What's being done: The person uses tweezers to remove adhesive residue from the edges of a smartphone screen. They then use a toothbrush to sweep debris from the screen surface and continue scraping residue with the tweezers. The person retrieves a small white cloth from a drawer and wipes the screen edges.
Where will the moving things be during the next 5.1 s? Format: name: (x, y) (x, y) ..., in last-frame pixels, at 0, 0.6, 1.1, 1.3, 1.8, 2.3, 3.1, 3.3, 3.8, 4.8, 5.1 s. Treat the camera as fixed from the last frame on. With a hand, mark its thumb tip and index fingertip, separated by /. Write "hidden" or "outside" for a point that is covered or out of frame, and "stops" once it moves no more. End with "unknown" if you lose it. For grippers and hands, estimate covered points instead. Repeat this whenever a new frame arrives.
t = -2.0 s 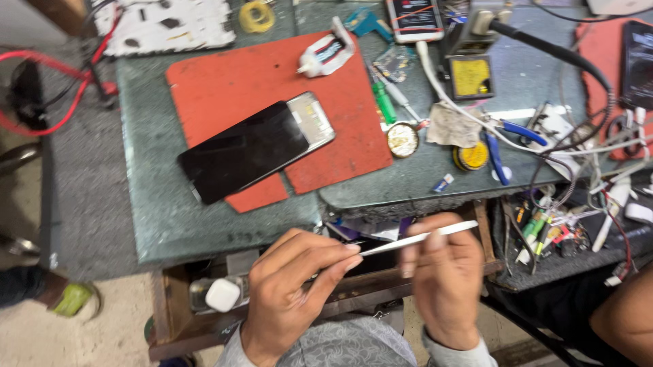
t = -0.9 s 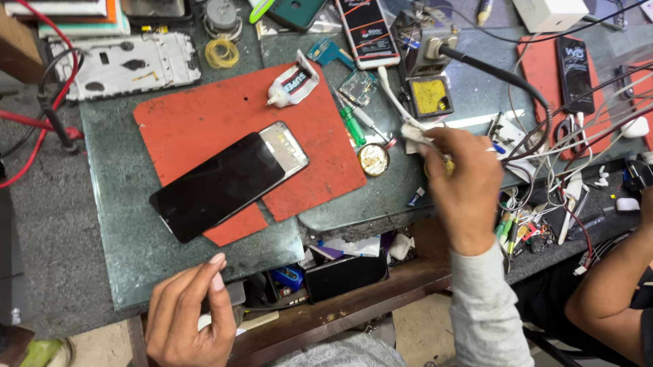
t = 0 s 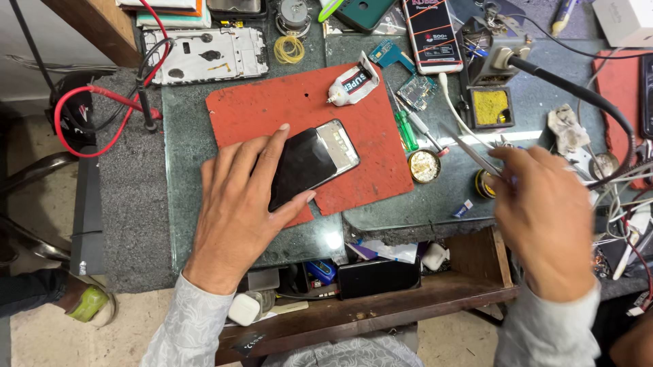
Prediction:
metal tweezers: (492, 169) (426, 183) (392, 184) (390, 183) (390, 180) (390, 182) (375, 172) (365, 159) (366, 154) (354, 148) (355, 144)
smartphone with loose black screen: (291, 171) (301, 161) (284, 159) (281, 158) (280, 159) (280, 159) (271, 158) (268, 159) (265, 159) (267, 161) (270, 161)
left hand: (310, 202)/(282, 127) (324, 195)/(276, 142) (333, 179)/(289, 127) stops
right hand: (492, 178)/(496, 153) (391, 173)/(414, 166) (365, 167)/(367, 149) (364, 166)/(366, 148) (363, 166)/(363, 149) (365, 167)/(365, 150) (351, 156)/(347, 141) (341, 153)/(339, 138) (341, 145)/(338, 130) (329, 139)/(324, 124) (330, 138)/(326, 122)

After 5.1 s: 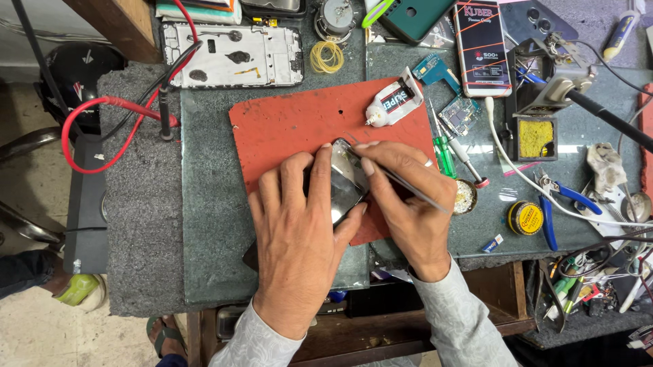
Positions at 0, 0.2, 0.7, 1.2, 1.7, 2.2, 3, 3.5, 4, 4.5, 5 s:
metal tweezers: (398, 177) (407, 180) (402, 180) (407, 185) (404, 178) (415, 176) (436, 234) (430, 229) (414, 230) (420, 226) (424, 225)
right hand: (368, 167)/(366, 150) (376, 167)/(374, 149) (372, 168)/(370, 153) (377, 171)/(375, 154) (365, 162)/(364, 144) (376, 160)/(379, 144) (403, 205)/(409, 191) (395, 197)/(403, 185) (388, 193)/(397, 188) stops

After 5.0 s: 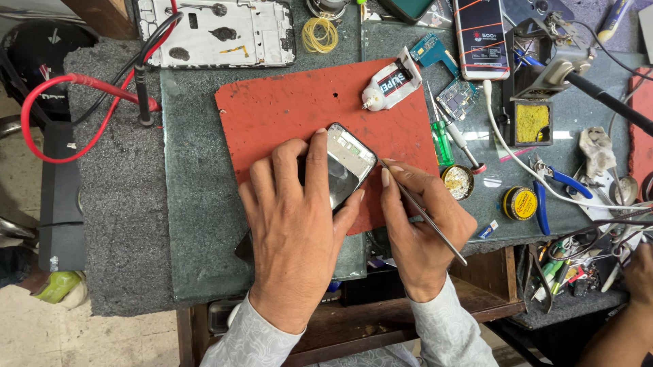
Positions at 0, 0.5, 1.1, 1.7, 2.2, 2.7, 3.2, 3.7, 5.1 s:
metal tweezers: (422, 212) (430, 202) (421, 172) (405, 154) (419, 153) (401, 147) (398, 145) (404, 142) (427, 157)
smartphone with loose black screen: (309, 192) (307, 189) (299, 190) (294, 191) (299, 189) (294, 192) (292, 191) (292, 190) (318, 213)
left hand: (361, 197)/(319, 134) (357, 197)/(318, 132) (354, 196)/(316, 130) (351, 199)/(311, 132) (353, 197)/(312, 131) (354, 197)/(311, 131) (353, 197)/(310, 131) (355, 196)/(309, 129) (308, 81)/(284, 80)
right hand: (388, 176)/(396, 170) (391, 169)/(396, 164) (375, 152)/(380, 143) (358, 140)/(362, 131) (372, 145)/(376, 134) (363, 143)/(367, 129) (357, 139)/(360, 126) (360, 135)/(362, 123) (382, 133)/(389, 120)

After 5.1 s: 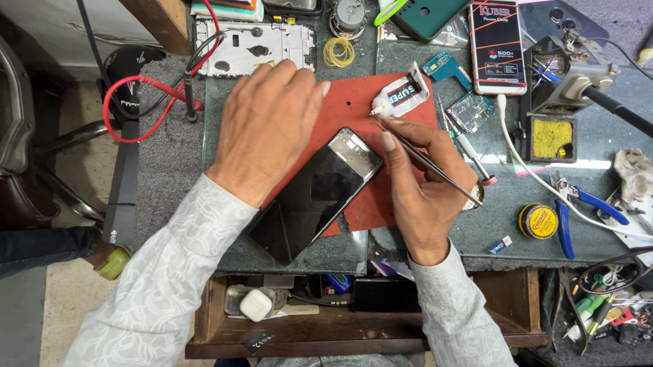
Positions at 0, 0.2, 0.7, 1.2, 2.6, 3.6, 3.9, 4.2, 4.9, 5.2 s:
metal tweezers: (428, 162) (431, 163) (431, 160) (441, 160) (421, 227) (428, 205) (424, 192) (422, 187) (422, 177) (424, 200)
smartphone with loose black screen: (316, 196) (316, 196) (316, 196) (316, 196) (323, 190) (336, 185) (336, 187) (332, 181) (330, 185) (326, 183)
left hand: (326, 91)/(306, 90) (338, 121)/(333, 103) (340, 118)/(337, 110) (368, 140)/(372, 114) (341, 209)/(309, 150) (327, 194)/(305, 178) (303, 242)/(297, 205) (277, 246)/(245, 186) (312, 234)/(300, 176) (315, 242)/(299, 186)
right hand: (388, 138)/(395, 127) (389, 139)/(396, 126) (392, 138)/(398, 127) (395, 146)/(398, 136) (402, 207)/(391, 192) (372, 226)/(405, 173) (372, 212)/(398, 165) (375, 216)/(395, 162) (382, 217)/(387, 159) (400, 183)/(397, 139)

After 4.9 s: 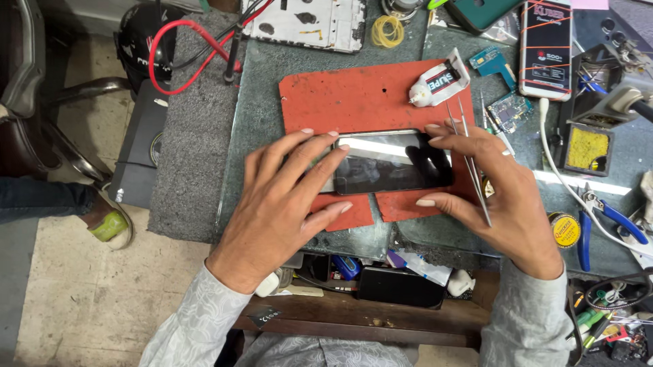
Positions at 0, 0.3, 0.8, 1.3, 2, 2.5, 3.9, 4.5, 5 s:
metal tweezers: (470, 165) (478, 186) (369, 174) (357, 173) (354, 172) (356, 171) (389, 167) (462, 161) (496, 149)
smartphone with loose black screen: (377, 162) (375, 161) (377, 154) (374, 153) (375, 152) (368, 147) (377, 150) stops
left hand: (345, 212)/(342, 151) (348, 221)/(339, 161) (337, 210)/(323, 162) (334, 202)/(324, 166) (330, 201)/(323, 167) (309, 177)/(289, 122) (331, 175)/(329, 135) (346, 199)/(352, 153) (347, 198)/(353, 152)
right hand: (420, 202)/(436, 143) (455, 167)/(454, 122) (348, 163)/(347, 144) (333, 161)/(332, 144) (333, 159)/(331, 141) (335, 162)/(335, 145) (359, 153)/(365, 138) (425, 146)/(432, 136) (455, 137)/(460, 130)

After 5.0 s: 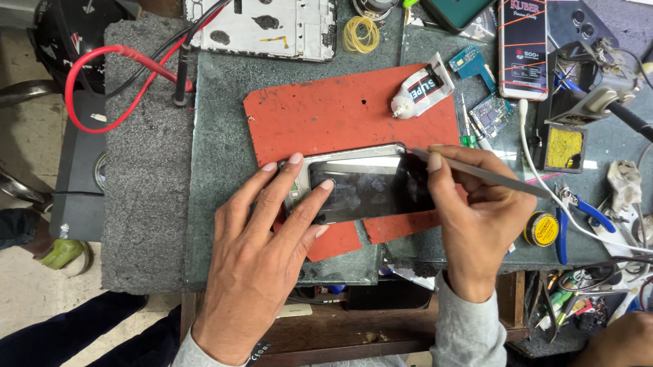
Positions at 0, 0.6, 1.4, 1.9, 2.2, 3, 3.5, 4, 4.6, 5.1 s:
metal tweezers: (480, 173) (455, 167) (453, 163) (414, 164) (440, 166) (420, 250) (492, 179) (485, 153) (464, 146) (453, 145)
left hand: (326, 235)/(328, 186) (325, 234)/(330, 183) (323, 231)/(328, 185) (321, 232)/(326, 186) (321, 232)/(326, 185) (351, 266)/(343, 242) (207, 210)/(161, 157) (330, 236)/(323, 169) (352, 236)/(354, 178) (350, 236)/(355, 179)
right hand: (436, 159)/(440, 151) (417, 161)/(422, 150) (410, 157)/(411, 143) (377, 168)/(380, 152) (401, 164)/(404, 148) (388, 257)/(386, 241) (455, 174)/(462, 159) (437, 153)/(444, 142) (413, 152)/(418, 143) (407, 153)/(410, 143)

